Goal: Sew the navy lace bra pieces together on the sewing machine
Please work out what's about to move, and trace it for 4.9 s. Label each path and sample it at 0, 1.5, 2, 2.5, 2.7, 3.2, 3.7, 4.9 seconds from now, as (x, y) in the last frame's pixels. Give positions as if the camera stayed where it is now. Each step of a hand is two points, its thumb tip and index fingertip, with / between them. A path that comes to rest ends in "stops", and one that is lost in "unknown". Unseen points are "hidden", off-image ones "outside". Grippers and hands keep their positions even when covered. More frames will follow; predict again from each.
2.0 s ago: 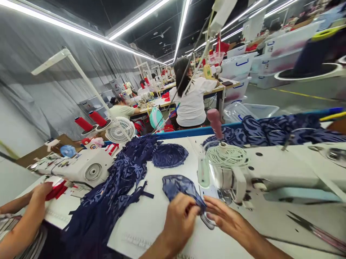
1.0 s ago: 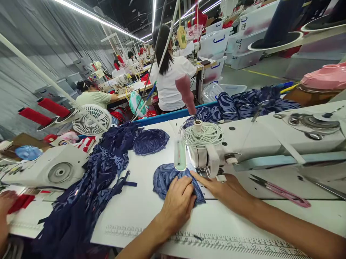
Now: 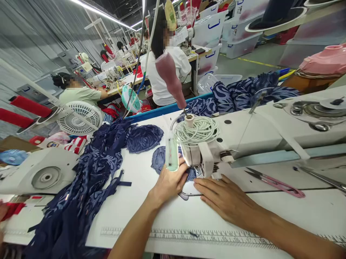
left hand: (185, 173)/(191, 172) (175, 179)/(190, 182) (175, 179)/(189, 181) (178, 180)/(189, 181) (180, 186)/(194, 189) (166, 202)/(180, 198) (195, 184)/(197, 187) (186, 172)/(189, 179)

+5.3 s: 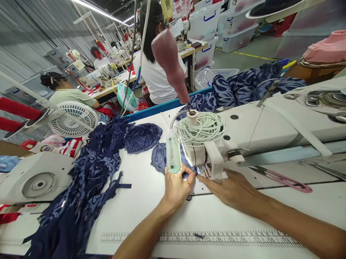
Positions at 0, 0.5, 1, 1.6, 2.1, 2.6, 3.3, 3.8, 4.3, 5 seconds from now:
left hand: (189, 173)/(192, 177) (188, 173)/(192, 177) (185, 178)/(197, 177) (182, 180)/(194, 178) (186, 177)/(195, 177) (184, 174)/(194, 173) (183, 177)/(193, 171) (180, 176)/(192, 170) (178, 176)/(193, 168) (180, 181)/(196, 171)

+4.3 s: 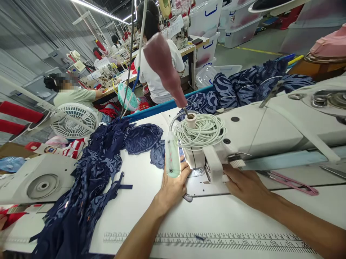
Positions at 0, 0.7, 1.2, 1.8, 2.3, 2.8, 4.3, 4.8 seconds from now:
navy lace bra cup: (160, 155) (161, 155) (160, 155) (161, 156) (189, 224) (196, 231) (133, 205) (167, 213)
pink thread snips: (288, 182) (288, 182) (288, 182) (288, 182) (288, 182) (288, 182) hidden (253, 194)
left hand: (179, 177)/(193, 169) (180, 182)/(197, 173) (182, 177)/(193, 174) (178, 171)/(185, 172) (182, 199)/(182, 206) (193, 209)/(186, 213) (163, 204)/(166, 202) (195, 205)/(198, 197)
right hand: (226, 172)/(214, 168) (228, 173)/(214, 168) (226, 171)/(213, 168) (222, 172)/(216, 176) (200, 197)/(187, 187) (195, 210)/(183, 201) (268, 182)/(258, 176) (262, 199)/(246, 189)

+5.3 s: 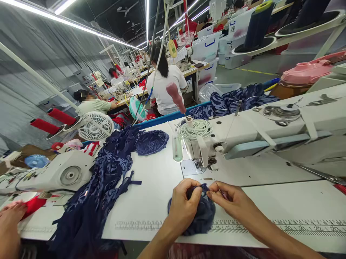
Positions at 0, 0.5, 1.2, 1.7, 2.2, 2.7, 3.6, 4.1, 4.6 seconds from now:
navy lace bra cup: (199, 212) (214, 230) (217, 233) (219, 233) (220, 232) (221, 231) (215, 229) (218, 233) (221, 238)
pink thread snips: (223, 194) (217, 202) (219, 200) (220, 200) (221, 200) (227, 198) (245, 174) hidden hidden
left hand: (199, 188)/(202, 192) (202, 188)/(203, 191) (202, 192)/(205, 192) (203, 196)/(208, 195) (204, 195)/(208, 195) (214, 196)/(211, 201) (211, 195)/(209, 197) (215, 199)/(212, 201) (221, 200)/(218, 204)
right hand: (206, 191)/(213, 198) (209, 204)/(216, 214) (209, 199)/(217, 210) (209, 197)/(220, 211) (210, 196)/(221, 209) (215, 193)/(224, 201) (236, 173)/(241, 167) (213, 187)/(216, 195) (230, 205)/(224, 209)

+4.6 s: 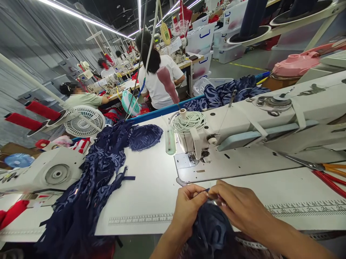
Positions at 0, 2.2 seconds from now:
left hand: (214, 191)/(210, 195) (203, 210)/(213, 209)
right hand: (221, 195)/(215, 199) (217, 199)/(234, 208)

